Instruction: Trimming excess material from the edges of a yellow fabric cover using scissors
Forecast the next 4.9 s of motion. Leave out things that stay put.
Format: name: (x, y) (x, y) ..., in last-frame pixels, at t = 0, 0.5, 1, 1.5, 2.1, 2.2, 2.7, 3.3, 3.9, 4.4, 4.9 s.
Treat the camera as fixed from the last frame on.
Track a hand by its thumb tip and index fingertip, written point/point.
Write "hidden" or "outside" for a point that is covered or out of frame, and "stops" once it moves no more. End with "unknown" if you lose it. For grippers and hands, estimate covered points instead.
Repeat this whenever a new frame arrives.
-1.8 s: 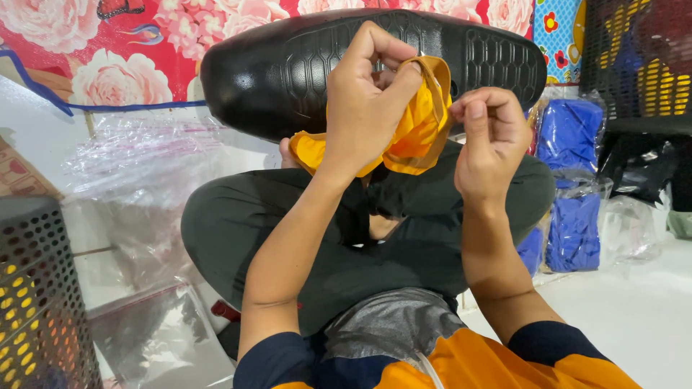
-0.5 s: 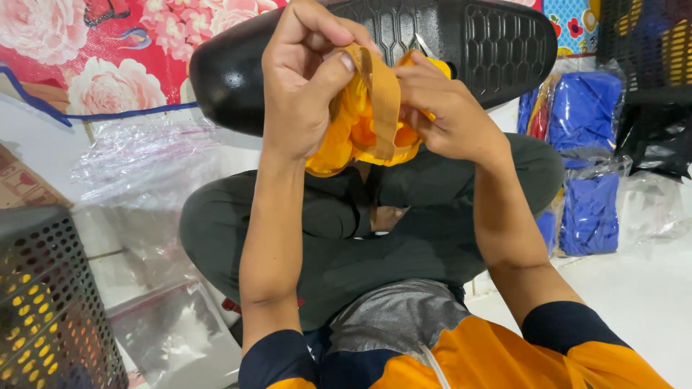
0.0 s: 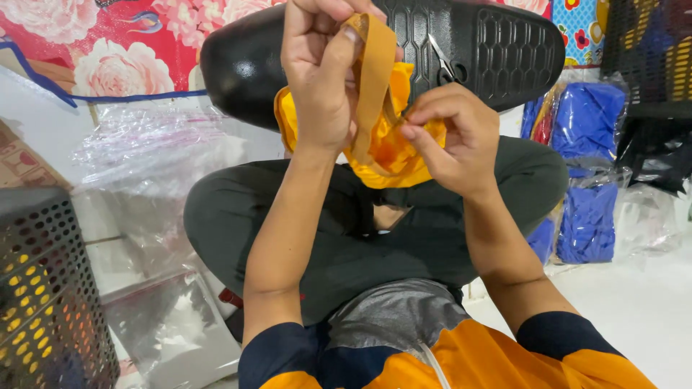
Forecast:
yellow fabric cover: (378, 130) (413, 125) (432, 108) (455, 127) (436, 139) (434, 142) (438, 143) (439, 148) (422, 122) (416, 55) (368, 64)
left hand: (356, 28)/(342, 16) (370, 61)/(384, 67) (363, 108)/(412, 85) (449, 81)/(450, 72) (431, 72)/(430, 73) (428, 65)/(427, 66) (452, 105)/(440, 72) (472, 101)/(480, 81) (438, 76)/(446, 80) (416, 70)/(427, 89) (473, 76)/(496, 79)
right hand: (403, 128)/(417, 121) (478, 92)/(487, 80) (521, 80)/(545, 92) (484, 88)/(507, 86) (484, 126)/(475, 106) (481, 126)/(470, 107) (485, 124)/(477, 117) (484, 118)/(477, 107) (496, 101)/(506, 70) (601, 70)/(619, 20) (528, 85)/(531, 56)

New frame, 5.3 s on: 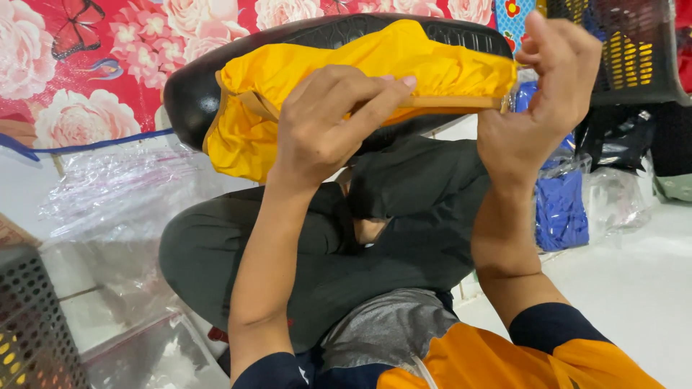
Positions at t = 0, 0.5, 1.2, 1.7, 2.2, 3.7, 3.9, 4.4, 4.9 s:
yellow fabric cover: (362, 67) (397, 89) (402, 109) (397, 93) (397, 124) (366, 123) (361, 120) (375, 124) (384, 134)
left hand: (393, 93)/(408, 81) (297, 52)/(317, 50) (285, 47)/(299, 54) (340, 47)/outside (400, 99)/(395, 96) (411, 109)/(397, 67) (407, 118)/(388, 87) (407, 88)/(410, 68) (420, 113)/(430, 80)
right hand: (481, 65)/(530, 14) (498, 117)/(537, 67) (538, 87)/(524, 92) (504, 82)/(495, 75) (432, 99)/(438, 91) (402, 128)/(410, 121) (404, 126)/(406, 121) (410, 120)/(411, 108) (435, 102)/(436, 97)

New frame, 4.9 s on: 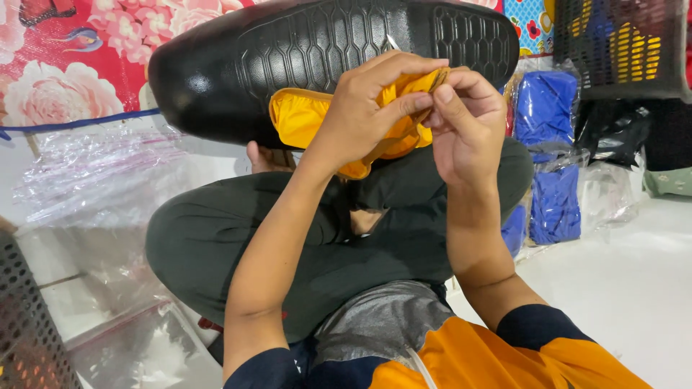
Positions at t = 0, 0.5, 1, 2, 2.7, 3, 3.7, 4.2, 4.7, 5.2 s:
yellow fabric cover: (389, 124) (375, 110) (372, 121) (389, 122) (378, 101) (375, 87) (378, 66) (363, 84) (359, 92) (354, 102)
black-handled scissors: (394, 45) (394, 45) (394, 45) (394, 45) (454, 7) (500, 3) outside (431, 5) (415, 22) (410, 38)
left hand: (429, 103)/(441, 67) (435, 110)/(446, 59) (414, 89)/(420, 74) (408, 79)/(407, 62) (391, 52)/(394, 33) (375, 42)/(386, 18) (373, 14)/(384, 7) (352, 27)/(362, 28) (350, 33)/(349, 37) (349, 40)/(357, 34)
right hand: (444, 91)/(445, 85) (442, 84)/(447, 81) (428, 91)/(430, 89) (421, 82)/(424, 74) (440, 42)/(439, 26) (446, 59)/(460, 35) (413, 72)/(440, 53) (405, 83)/(431, 62) (408, 97)/(424, 65) (402, 103)/(419, 72)

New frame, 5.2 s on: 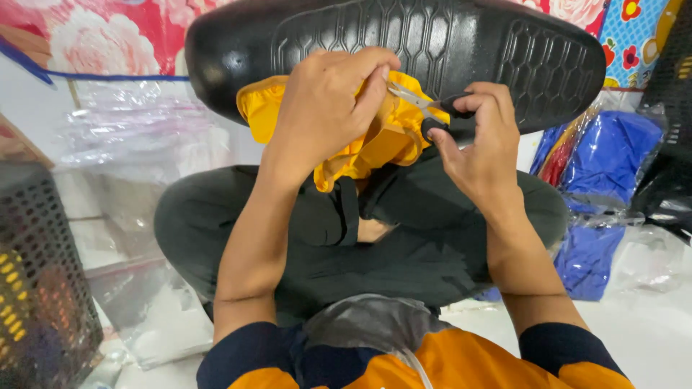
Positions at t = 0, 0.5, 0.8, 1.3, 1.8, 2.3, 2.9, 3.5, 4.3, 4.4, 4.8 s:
yellow fabric cover: (373, 135) (372, 122) (372, 121) (368, 127) (368, 124) (369, 126) (364, 135) (366, 132) (387, 108) stops
black-handled scissors: (424, 105) (426, 94) (429, 93) (429, 96) (445, 90) (433, 96) (428, 106) (427, 103) (459, 91) (455, 93) (448, 91)
left hand: (380, 71)/(390, 66) (380, 61)/(391, 53) (383, 58)/(394, 53) (382, 65)/(393, 50) (385, 66)/(387, 48) (391, 66)/(393, 51) (385, 66)/(390, 51) (382, 72)/(389, 60) (403, 51)/(402, 21) (407, 59)/(407, 30) (411, 57)/(414, 24)
right hand: (435, 133)/(459, 107) (436, 125)/(463, 99) (439, 121)/(463, 98) (439, 122)/(461, 104) (451, 123)/(474, 94) (445, 130)/(469, 98) (450, 123)/(469, 93) (450, 127)/(464, 102) (465, 132)/(488, 94) (460, 133)/(484, 98) (458, 131)/(482, 94)

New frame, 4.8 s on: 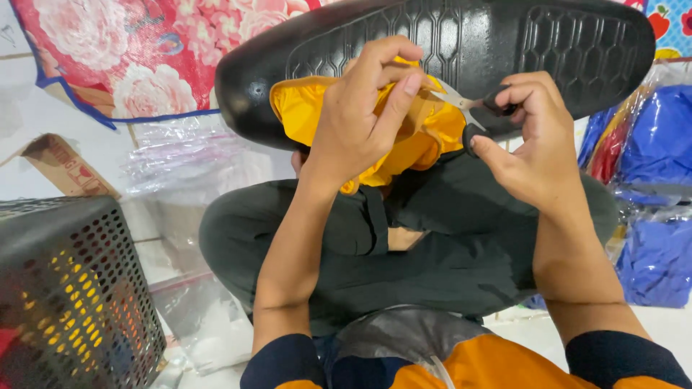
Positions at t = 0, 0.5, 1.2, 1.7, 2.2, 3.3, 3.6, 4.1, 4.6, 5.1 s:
yellow fabric cover: (398, 135) (395, 143) (414, 133) (413, 141) (406, 144) (400, 154) (396, 153) (382, 142) (379, 144) (388, 149)
black-handled scissors: (464, 104) (493, 69) (473, 70) (473, 70) (473, 70) (473, 70) (473, 70) (473, 70) (472, 76) (464, 84)
left hand: (415, 83)/(414, 54) (421, 93)/(425, 72) (431, 100)/(431, 88) (440, 104)/(435, 88) (421, 103)/(424, 95) (417, 115)/(425, 101) (412, 102)/(418, 91) (409, 97)/(404, 82) (400, 93)/(392, 78) (407, 97)/(398, 86)
right hand: (479, 141)/(499, 103) (504, 97)/(526, 76) (482, 73)/(483, 52) (449, 115)/(455, 97) (447, 124)/(452, 108) (457, 126)/(456, 113) (488, 90)/(472, 97) (501, 97)/(505, 85) (484, 94)/(502, 89) (488, 100)/(500, 79)

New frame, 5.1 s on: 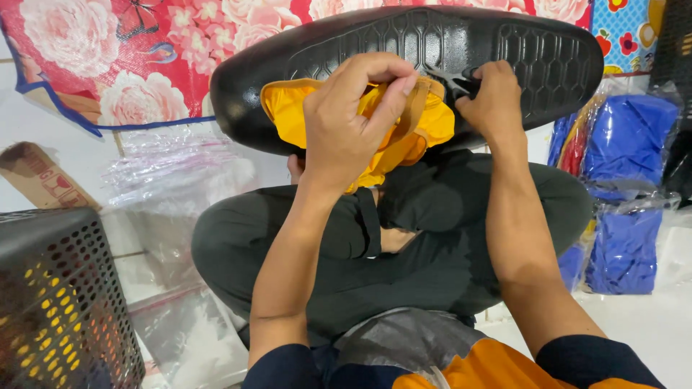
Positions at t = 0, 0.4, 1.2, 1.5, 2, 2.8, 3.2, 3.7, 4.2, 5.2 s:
yellow fabric cover: (391, 135) (388, 121) (393, 117) (389, 123) (387, 124) (391, 127) (392, 124) (393, 128) (396, 129) (397, 122)
black-handled scissors: (451, 80) (487, 77) (455, 83) (441, 82) (443, 83) (446, 81) (461, 77) (460, 76) (471, 85) (479, 84)
left hand: (410, 84)/(403, 73) (389, 62)/(373, 59) (389, 59)/(373, 55) (388, 66)/(379, 54) (383, 61)/(378, 54) (388, 70)/(388, 62) (396, 78)/(390, 75) (398, 84)/(400, 78) (407, 93)/(395, 97) (412, 84)/(388, 84)
right hand: (467, 100)/(478, 80) (492, 103)/(493, 83) (452, 129)/(476, 89) (444, 123)/(465, 86) (442, 123)/(465, 94) (441, 121)/(465, 92) (451, 117)/(483, 88) (450, 122)/(485, 86) (449, 123)/(498, 86) (451, 123)/(499, 90)

